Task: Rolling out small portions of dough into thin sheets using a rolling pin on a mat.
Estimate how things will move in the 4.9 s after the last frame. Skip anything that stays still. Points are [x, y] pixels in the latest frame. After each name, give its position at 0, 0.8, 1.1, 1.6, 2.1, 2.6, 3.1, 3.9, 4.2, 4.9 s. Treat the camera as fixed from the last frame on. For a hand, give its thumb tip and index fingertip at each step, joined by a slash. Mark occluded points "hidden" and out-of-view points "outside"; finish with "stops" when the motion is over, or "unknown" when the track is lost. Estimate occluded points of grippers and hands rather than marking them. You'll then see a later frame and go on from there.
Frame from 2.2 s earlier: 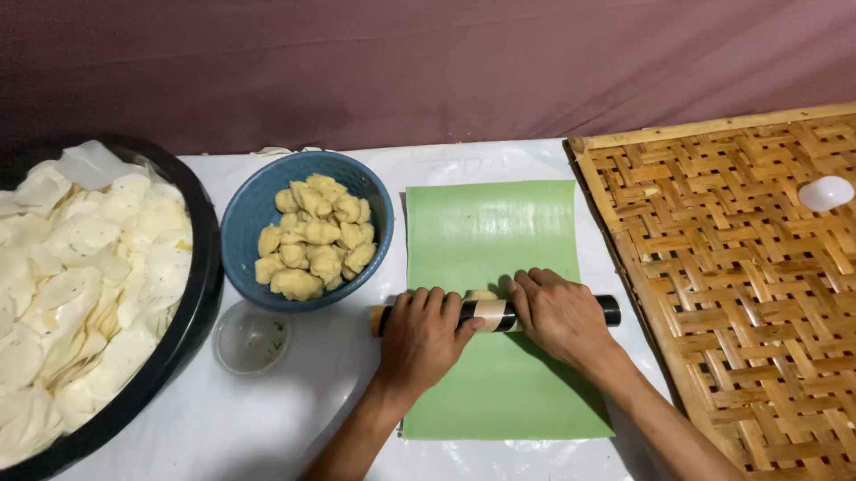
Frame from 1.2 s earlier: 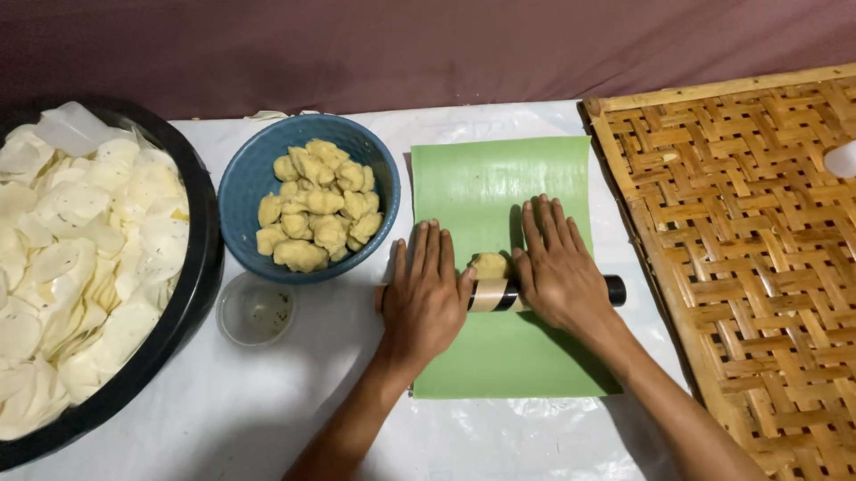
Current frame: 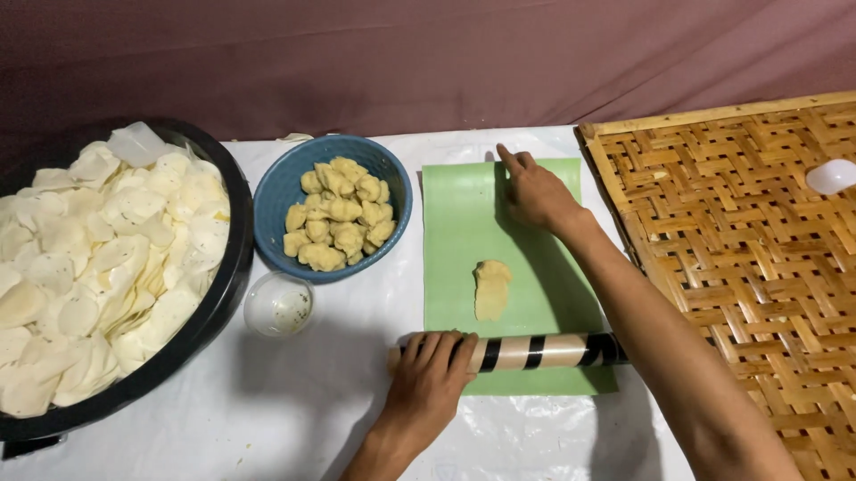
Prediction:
wooden rolling pin with black stripes: [510, 353] [501, 317] [504, 314] [506, 317] [505, 303] [508, 326] [507, 339] [505, 328] [504, 365] [513, 281]
green mat: [511, 271] [506, 297] stops
left hand: [470, 367]/[474, 340] [468, 338]/[464, 303] [483, 309]/[468, 279] [481, 305]/[464, 267] [485, 275]/[460, 237] [468, 305]/[450, 270] [473, 352]/[453, 308] [472, 336]/[451, 295] [425, 395]/[450, 349] [485, 247]/[466, 221]
right hand: [516, 202]/[501, 143] [500, 321]/[518, 303] [512, 301]/[527, 297] [511, 305]/[519, 262] [508, 290]/[518, 253] [523, 309]/[533, 275] [521, 351]/[526, 307] [530, 332]/[540, 287] [568, 389]/[542, 343] [533, 244]/[550, 230]

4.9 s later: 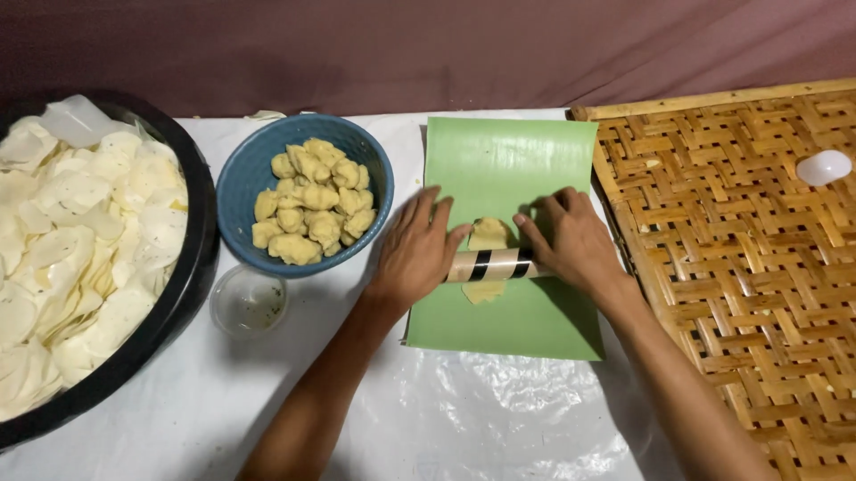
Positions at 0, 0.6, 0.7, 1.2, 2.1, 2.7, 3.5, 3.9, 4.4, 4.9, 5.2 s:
wooden rolling pin with black stripes: [498, 265] [498, 298] [497, 289] [500, 287] [505, 301] [510, 332] [495, 294] [500, 339] [497, 304] [485, 307] [491, 295]
green mat: [507, 234] [507, 234] [507, 234] [507, 234] [507, 234] [507, 234] [507, 234] [507, 234] [507, 234] [500, 246] [482, 275]
left hand: [469, 229]/[449, 201] [464, 344]/[452, 294] [468, 370]/[451, 318] [441, 295]/[434, 251] [460, 283]/[446, 249] [446, 341]/[448, 323] [465, 289]/[447, 251] [468, 388]/[455, 331] [473, 310]/[449, 259] [444, 329]/[441, 292] [447, 312]/[446, 268]
right hand: [519, 225]/[536, 211] [537, 323]/[540, 276] [537, 346]/[546, 296] [519, 306]/[527, 272] [521, 276]/[540, 237] [541, 360]/[536, 310] [515, 286]/[525, 245] [528, 378]/[530, 330] [517, 306]/[530, 256] [545, 375]/[529, 343] [553, 374]/[556, 337]

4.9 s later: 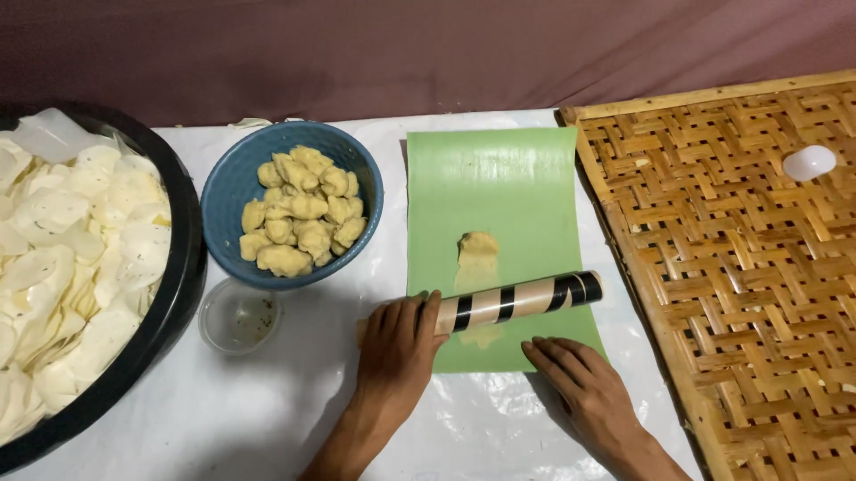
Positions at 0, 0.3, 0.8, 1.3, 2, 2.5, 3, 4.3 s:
wooden rolling pin with black stripes: [481, 307] [486, 295] [482, 275] [491, 285] [484, 263] [487, 282] [480, 297] [480, 276]
green mat: [495, 247] [475, 263] stops
left hand: [441, 331]/[437, 294] [443, 313]/[441, 270] [444, 279]/[444, 263] [465, 300]/[456, 265] [457, 293]/[442, 253] [455, 303]/[439, 273] [450, 313]/[441, 287] [449, 263]/[433, 275]
right hand: [543, 373]/[526, 343] [551, 373]/[553, 336] [502, 278]/[517, 255] [507, 288]/[537, 271] [494, 254]/[522, 248] [497, 285]/[517, 255] [498, 301]/[510, 269] [501, 258]/[514, 261]

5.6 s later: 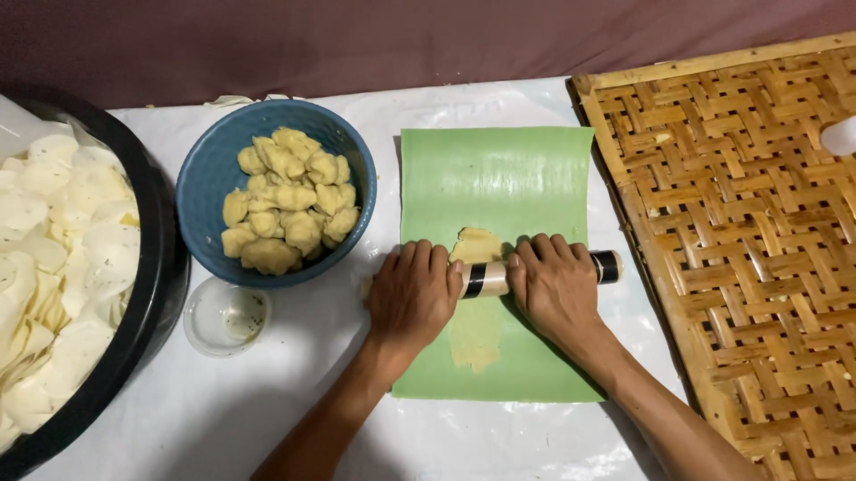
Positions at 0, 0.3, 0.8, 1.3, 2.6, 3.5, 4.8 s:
wooden rolling pin with black stripes: [492, 278] [493, 291] [498, 268] [498, 320] [498, 313] [508, 354] [473, 300]
piece of yellow dough: [476, 301] [476, 301] [476, 301] [476, 301] [476, 301] [479, 276] [610, 226]
left hand: [461, 264]/[440, 269] [463, 314]/[454, 272] [461, 231]/[439, 189] [467, 362]/[452, 310] [458, 279]/[437, 232] [492, 368]/[452, 308] [446, 340]/[412, 314]
right hand: [513, 257]/[523, 262] [524, 302]/[519, 262] [512, 222]/[527, 190] [535, 343]/[539, 293] [517, 282]/[530, 227] [482, 256]/[479, 229] [618, 223]/[624, 200]

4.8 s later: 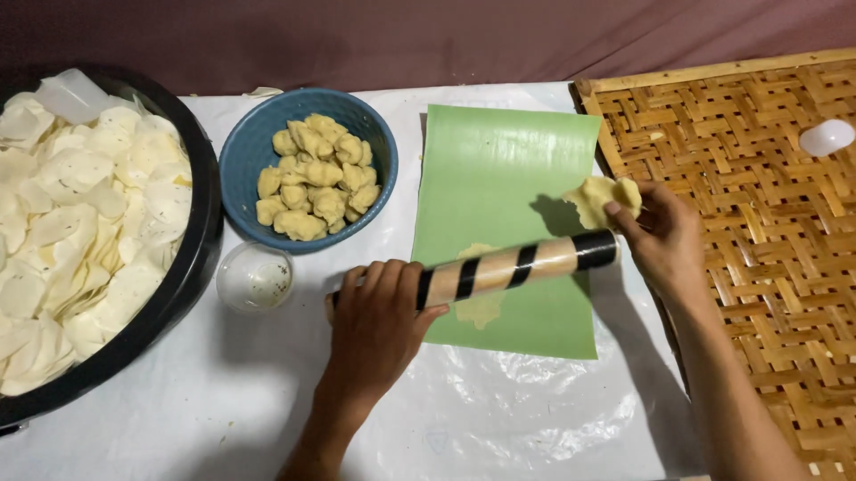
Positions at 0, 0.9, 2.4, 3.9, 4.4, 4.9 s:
wooden rolling pin with black stripes: [476, 275] [504, 281] [503, 308] [505, 348] [496, 300] [506, 322]
piece of yellow dough: [602, 202] [494, 274] stops
left hand: [450, 312]/[419, 285] [474, 308]/[468, 271] [468, 295]/[453, 254] [455, 364]/[458, 323] [470, 252]/[443, 211] [464, 322]/[447, 279]
right hand: [613, 213]/[619, 192] [537, 306]/[550, 307] [528, 294]/[542, 251] [529, 379]/[540, 328] [538, 262]/[547, 232] [530, 312]/[539, 268]

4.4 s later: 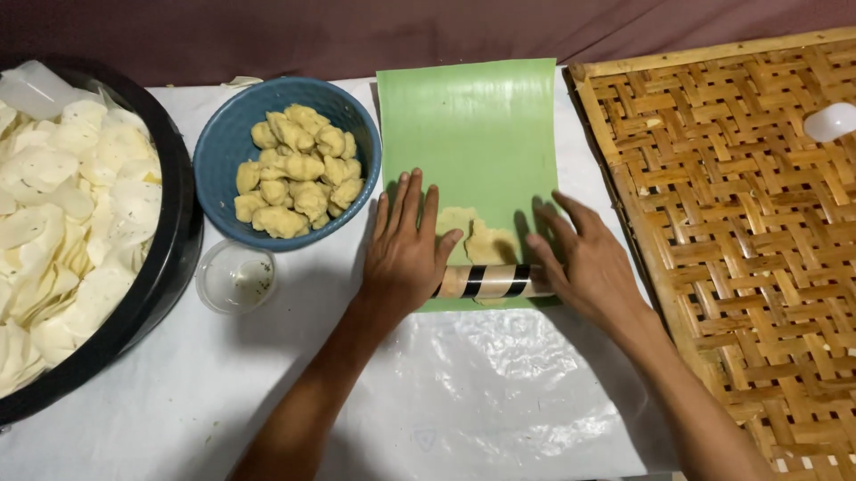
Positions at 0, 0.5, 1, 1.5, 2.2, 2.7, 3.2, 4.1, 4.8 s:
wooden rolling pin with black stripes: [490, 281] [500, 303] [502, 327] [504, 303] [498, 286] [500, 308] [502, 301] [470, 399] [466, 400]
left hand: [462, 232]/[434, 190] [457, 304]/[439, 260] [421, 375]/[444, 331] [440, 318]/[444, 289] [460, 262]/[444, 223] [473, 319]/[448, 264] [475, 300]/[452, 255] [431, 410]/[415, 373] [432, 412]/[414, 376]
right hand: [532, 242]/[541, 211] [524, 292]/[533, 248] [561, 355]/[544, 320] [557, 327]/[548, 284] [525, 260]/[529, 221] [529, 318]/[531, 268] [537, 303]/[542, 255] [537, 347]/[518, 334] [491, 334]/[484, 342]

